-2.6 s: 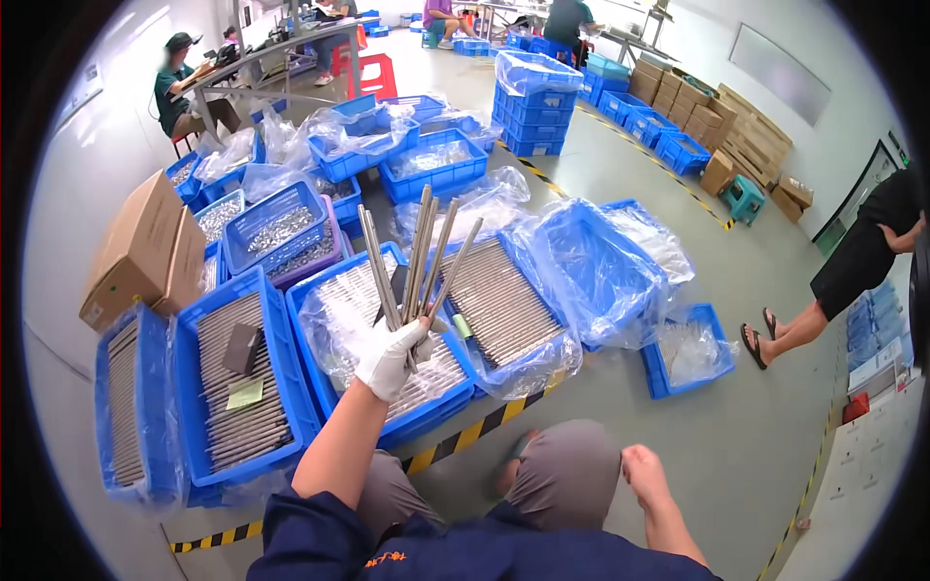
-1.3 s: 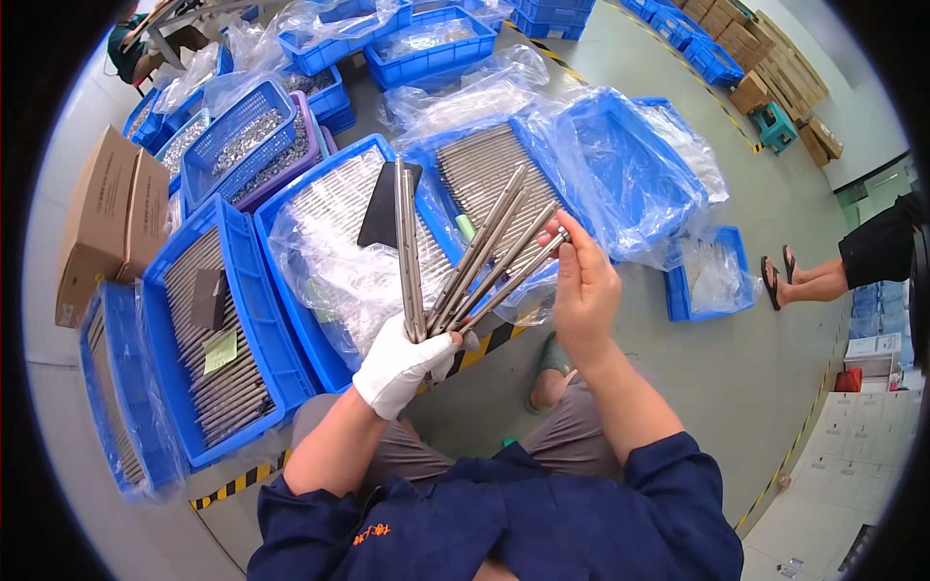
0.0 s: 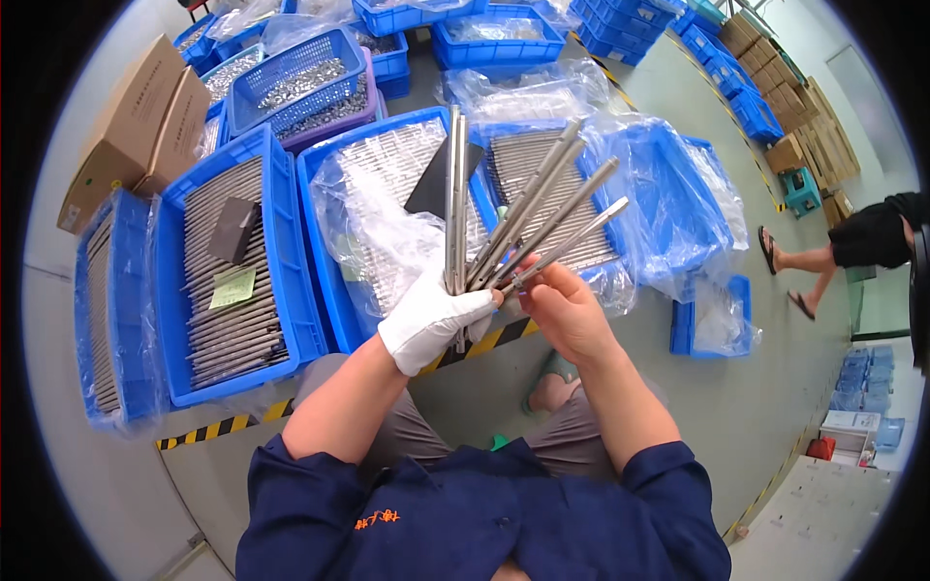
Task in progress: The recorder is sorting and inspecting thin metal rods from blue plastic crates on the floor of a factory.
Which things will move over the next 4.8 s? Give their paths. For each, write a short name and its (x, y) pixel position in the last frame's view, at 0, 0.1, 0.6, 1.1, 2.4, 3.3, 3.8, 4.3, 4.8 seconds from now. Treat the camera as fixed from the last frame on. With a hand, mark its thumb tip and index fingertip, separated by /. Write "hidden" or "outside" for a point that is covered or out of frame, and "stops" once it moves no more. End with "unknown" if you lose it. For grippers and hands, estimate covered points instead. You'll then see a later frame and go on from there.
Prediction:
bundle of thin metal rods: (477, 244) (486, 253) (484, 243) (463, 234) (480, 260) (480, 267) (462, 261) (462, 266) (490, 292)
thin metal rod: (559, 250) (565, 262) (534, 318) hidden hidden hidden hidden hidden hidden
thin metal rod: hidden hidden hidden (538, 239) (482, 339) hidden hidden hidden hidden
thin metal rod: hidden hidden hidden hidden hidden (563, 280) (537, 288) hidden hidden
left hand: (502, 291)/(501, 282) (510, 300)/(508, 293) (504, 286)/(511, 279) (478, 282)/(474, 270) (502, 301)/(507, 280) (505, 309)/(504, 292) (499, 281)/(497, 276) (487, 276)/(484, 255) (519, 320)/(511, 307)
right hand: (534, 287)/(518, 257) (527, 294)/(517, 269) (539, 308)/(520, 312) (530, 327)/(523, 317) (473, 374)/(463, 370) (606, 262)/(600, 248) (533, 288)/(523, 290) (461, 449)/(457, 445) (642, 255)/(632, 239)

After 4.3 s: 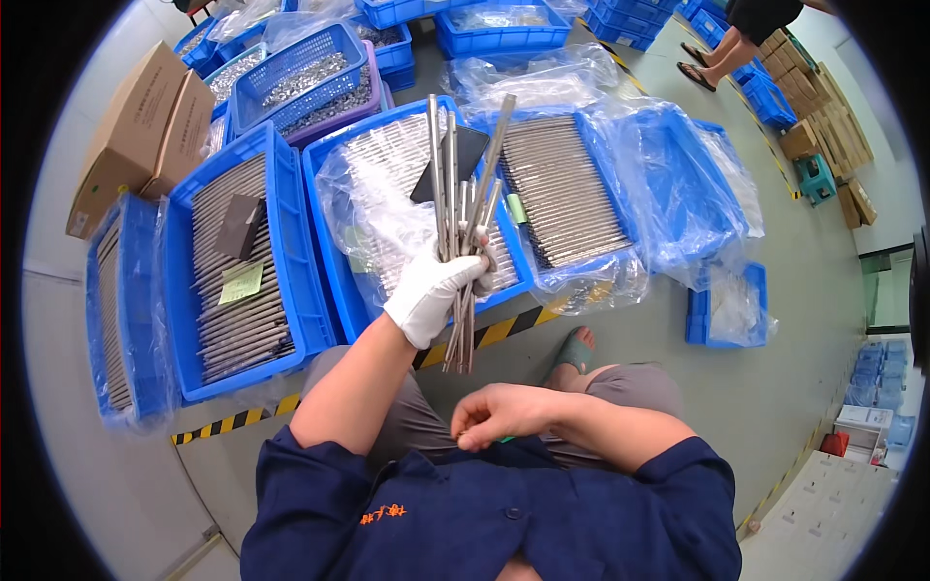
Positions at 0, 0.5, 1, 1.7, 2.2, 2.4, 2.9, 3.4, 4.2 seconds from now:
bundle of thin metal rods: (461, 254) (491, 279) (477, 277) (468, 273) (494, 300) (503, 317) (485, 317) (478, 292) (490, 309)
thin metal rod: hidden (571, 269) (577, 247) (485, 328) hidden hidden hidden hidden hidden
thin metal rod: hidden hidden hidden hidden hidden hidden (530, 245) (465, 209) (514, 249)
left hand: (486, 264)/(484, 242) (520, 308)/(513, 295) (514, 284)/(513, 283) (502, 286)/(504, 258) (523, 300)/(523, 309) (537, 320)/(524, 335) (531, 307)/(522, 320) (513, 277)/(516, 269) (515, 323)/(520, 317)
right hand: (464, 441)/(461, 437) (647, 238)/(636, 222) (544, 268)/(541, 253) (479, 380)/(468, 375) (601, 227)/(591, 220) (603, 240)/(592, 230) (553, 273)/(549, 261) (558, 276)/(547, 274) (596, 244)/(586, 237)

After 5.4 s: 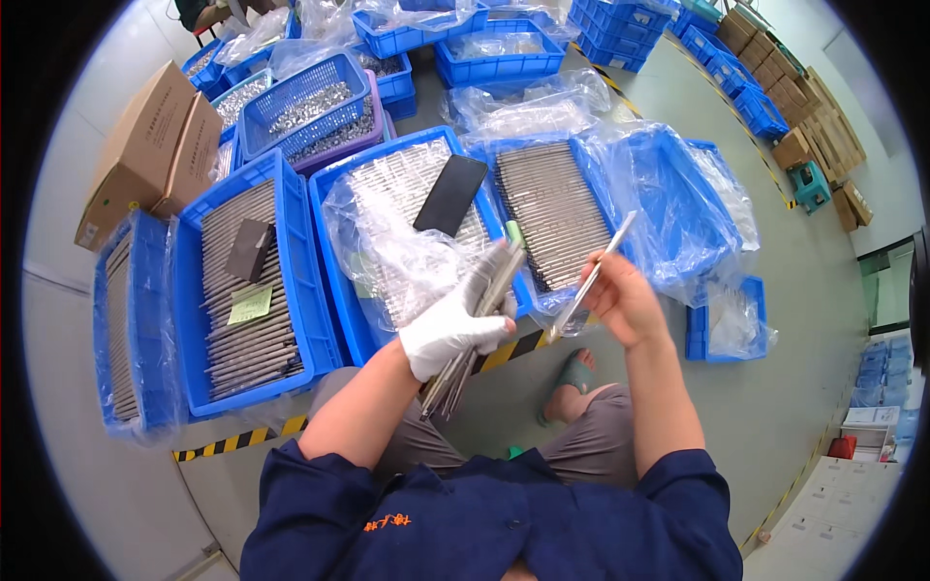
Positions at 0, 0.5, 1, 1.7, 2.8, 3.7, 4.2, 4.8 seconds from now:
bundle of thin metal rods: (474, 327) (472, 318) (446, 284) (547, 320) (193, 440) (220, 424) (245, 411) (403, 394)
thin metal rod: (593, 276) (492, 340) hidden hidden hidden hidden hidden hidden
left hand: (515, 329)/(510, 264) (498, 291)/(494, 298) (431, 244)/(436, 245) (574, 357)/(565, 336) (198, 434)/(203, 428) (226, 417)/(232, 412) (248, 406)/(259, 399) (433, 406)/(439, 397)
right hand: (609, 256)/(594, 259) (494, 354)/(480, 361) (540, 332)/(521, 336) (581, 332)/(545, 314) (623, 266)/(618, 269) (614, 275)/(608, 274) (577, 301)/(571, 304) outside

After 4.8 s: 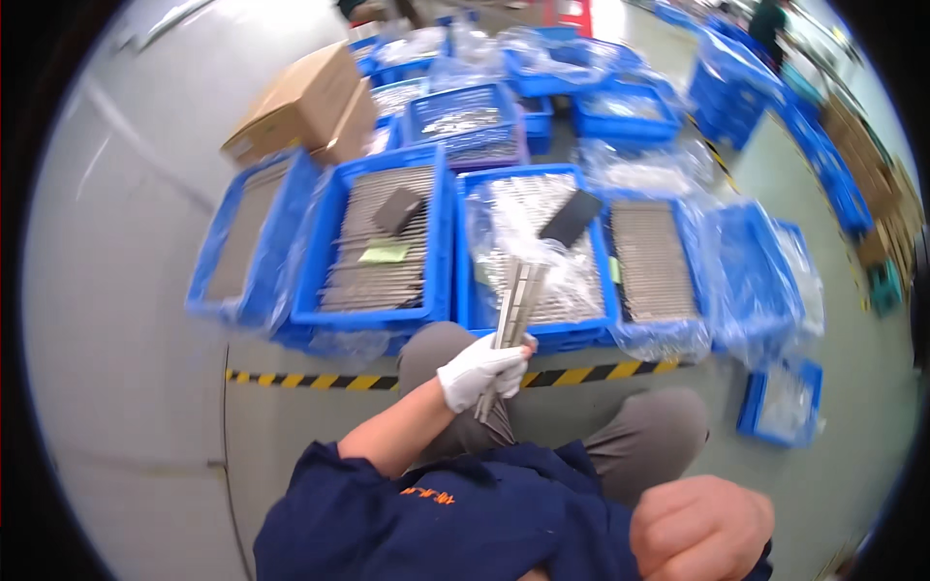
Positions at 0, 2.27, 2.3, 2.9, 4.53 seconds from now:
bundle of thin metal rods: (507, 337) (416, 357) (408, 364) (351, 395) (383, 377)
left hand: (529, 350)/(533, 350) (426, 356)/(444, 350) (420, 360)/(437, 353) (350, 380)/(364, 374) (397, 375)/(403, 368)
right hand: outside (631, 356)/(633, 353) (623, 353)/(626, 351) (540, 387)/(549, 386) unknown

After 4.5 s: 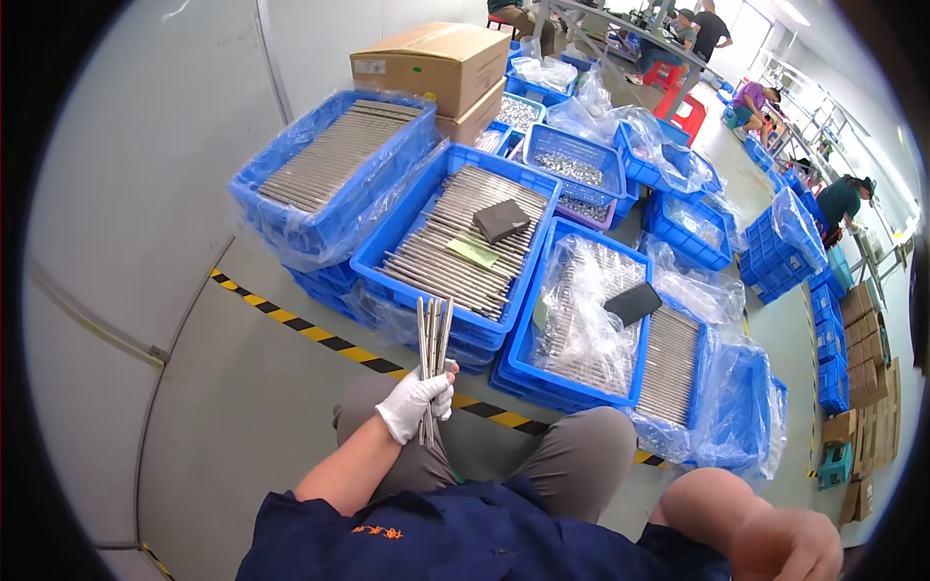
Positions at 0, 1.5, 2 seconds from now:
bundle of thin metal rods: (432, 370) (285, 410) (261, 562)
left hand: (450, 376)/(455, 371) (302, 424)/(297, 423) outside

